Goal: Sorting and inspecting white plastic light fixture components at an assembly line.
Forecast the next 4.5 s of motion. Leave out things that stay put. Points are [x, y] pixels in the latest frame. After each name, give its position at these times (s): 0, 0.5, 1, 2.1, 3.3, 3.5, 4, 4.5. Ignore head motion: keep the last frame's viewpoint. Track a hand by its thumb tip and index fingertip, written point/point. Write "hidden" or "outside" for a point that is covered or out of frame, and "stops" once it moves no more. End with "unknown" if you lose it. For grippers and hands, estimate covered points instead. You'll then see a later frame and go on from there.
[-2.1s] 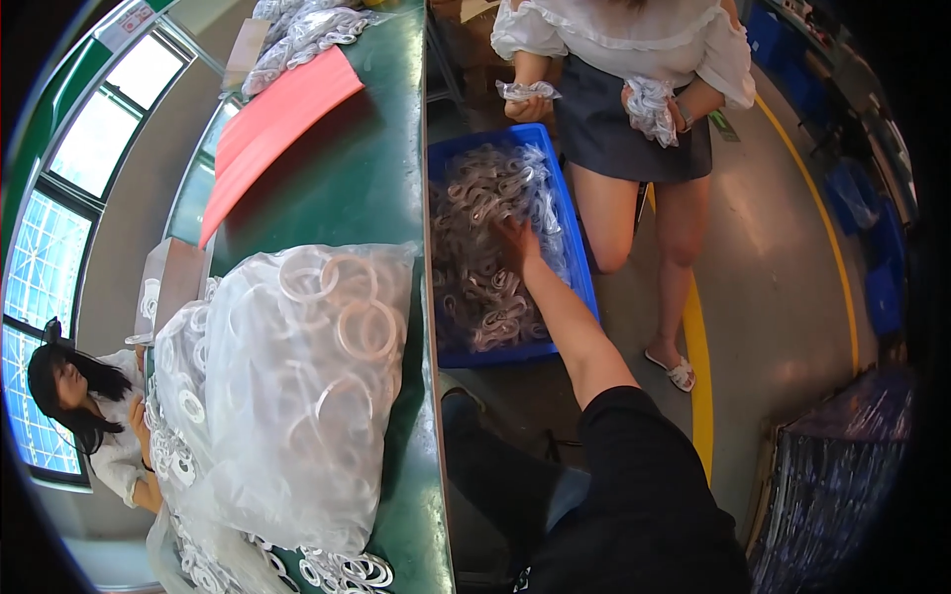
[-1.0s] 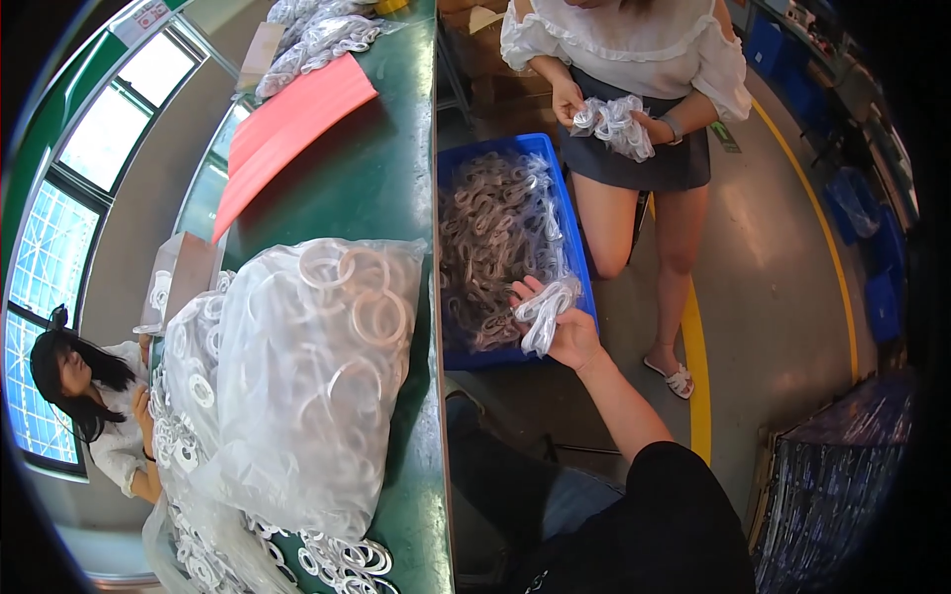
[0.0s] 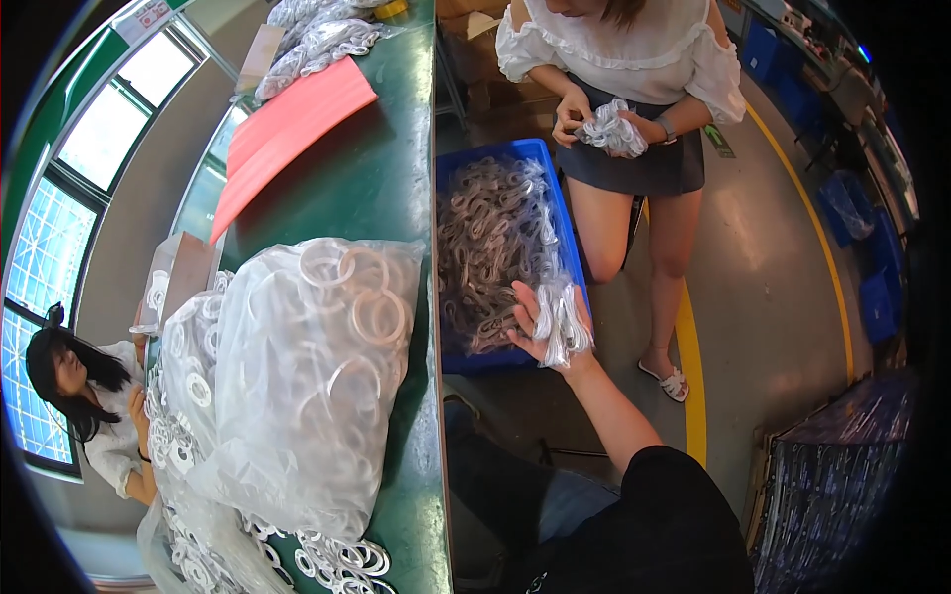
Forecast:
bunch of bagged white cables: [560, 322] [516, 355] hidden hidden hidden hidden hidden hidden
right hand: [578, 284]/[520, 286] [525, 312]/[510, 327] [464, 335]/[463, 324] [543, 246]/[532, 244] [545, 236]/[540, 248] [544, 232]/[538, 244] [502, 298]/[497, 297] [468, 273]/[471, 227]

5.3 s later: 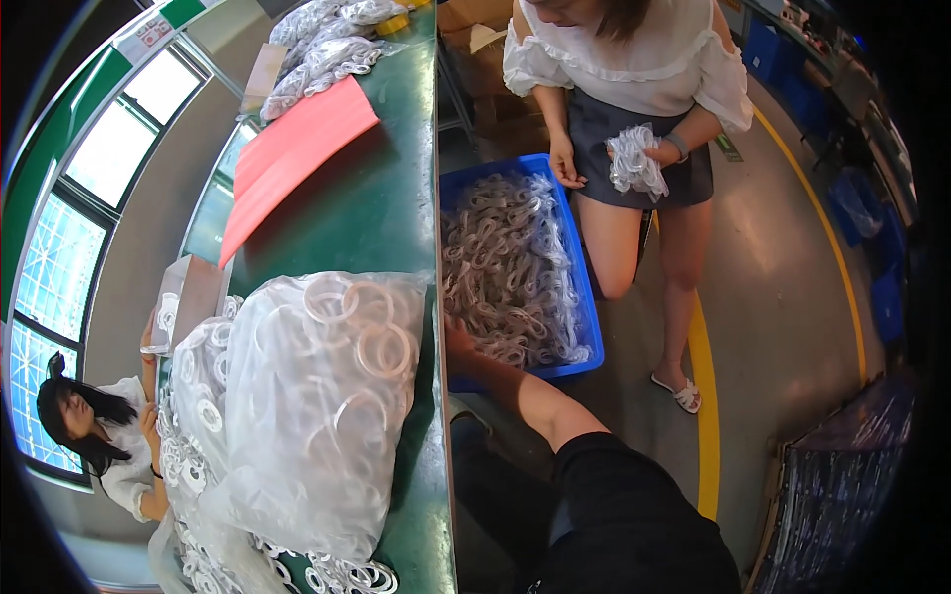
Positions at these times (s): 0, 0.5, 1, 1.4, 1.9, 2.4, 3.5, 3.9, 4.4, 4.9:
right hand: [436, 359]/[434, 333] [418, 385]/[426, 359] [434, 371]/[427, 346] [505, 505]/[494, 483] outside unknown

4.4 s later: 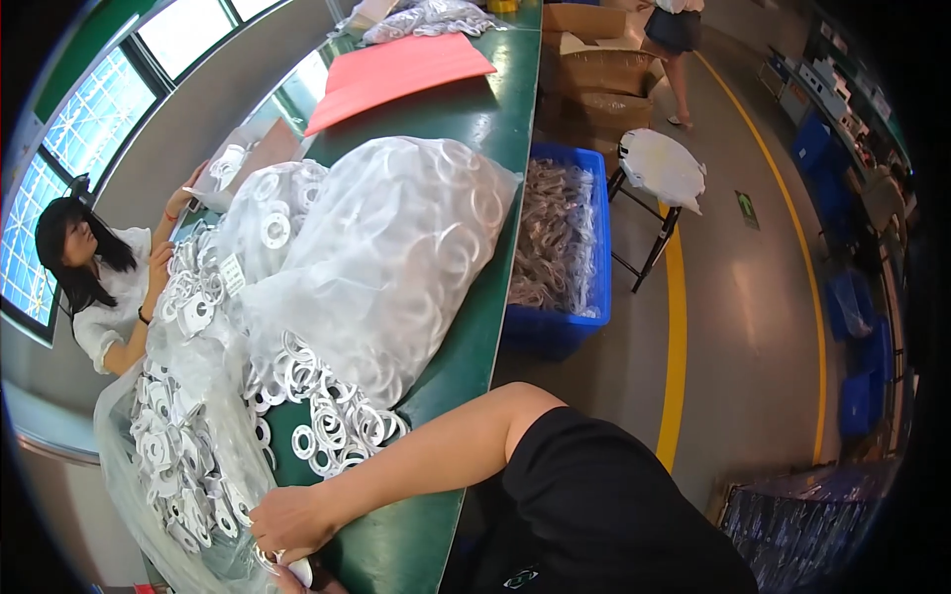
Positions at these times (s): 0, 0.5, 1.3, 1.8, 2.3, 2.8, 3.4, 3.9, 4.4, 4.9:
white plastic fixture housing: [290, 567] [299, 561] [292, 558] [295, 557] [305, 549] [306, 539] [306, 535] [313, 532] [314, 540] [310, 544]
flat white plastic ring: [296, 505] [296, 505] [296, 505] [296, 505] [296, 505] [296, 505] [286, 534] [298, 527] [294, 538] [289, 543]
left hand: [278, 568]/[273, 548] [278, 568]/[279, 543] [277, 564]/[275, 543] [291, 561]/[285, 540] [298, 551]/[292, 535] [307, 545]/[292, 525] [320, 542]/[290, 520] [319, 540]/[296, 515] [310, 547]/[295, 524] [307, 548]/[289, 525]
right hand: [291, 557]/[282, 543] [293, 556]/[284, 539] [287, 551]/[289, 536] [307, 471]/[298, 459] [302, 423]/[293, 414] [292, 449]/[283, 443] [278, 507]/[279, 506] [290, 513]/[294, 506] [291, 526]/[292, 514] [288, 535]/[276, 519]

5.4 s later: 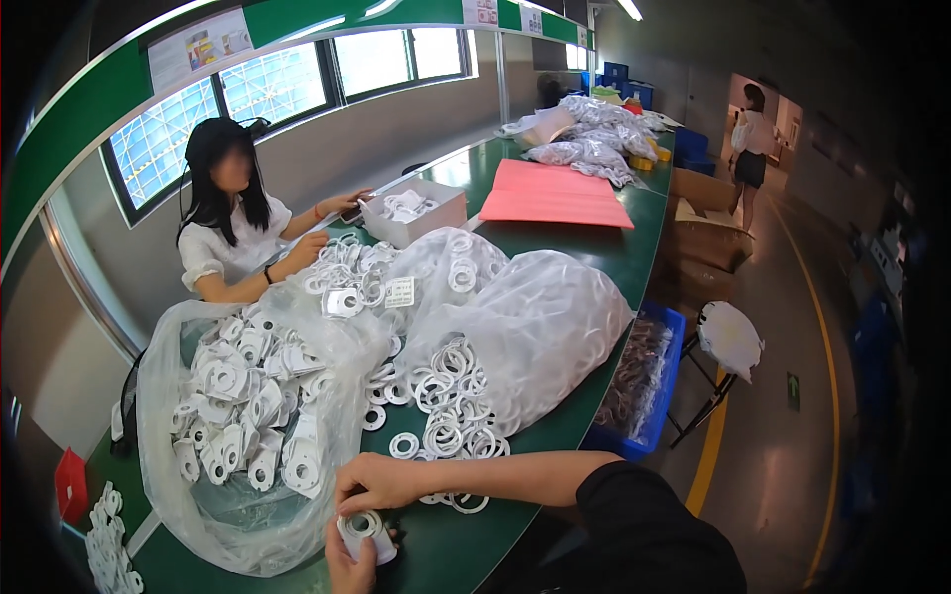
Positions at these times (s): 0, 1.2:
left hand: [361, 535]/[353, 512] [321, 532]/[334, 519]

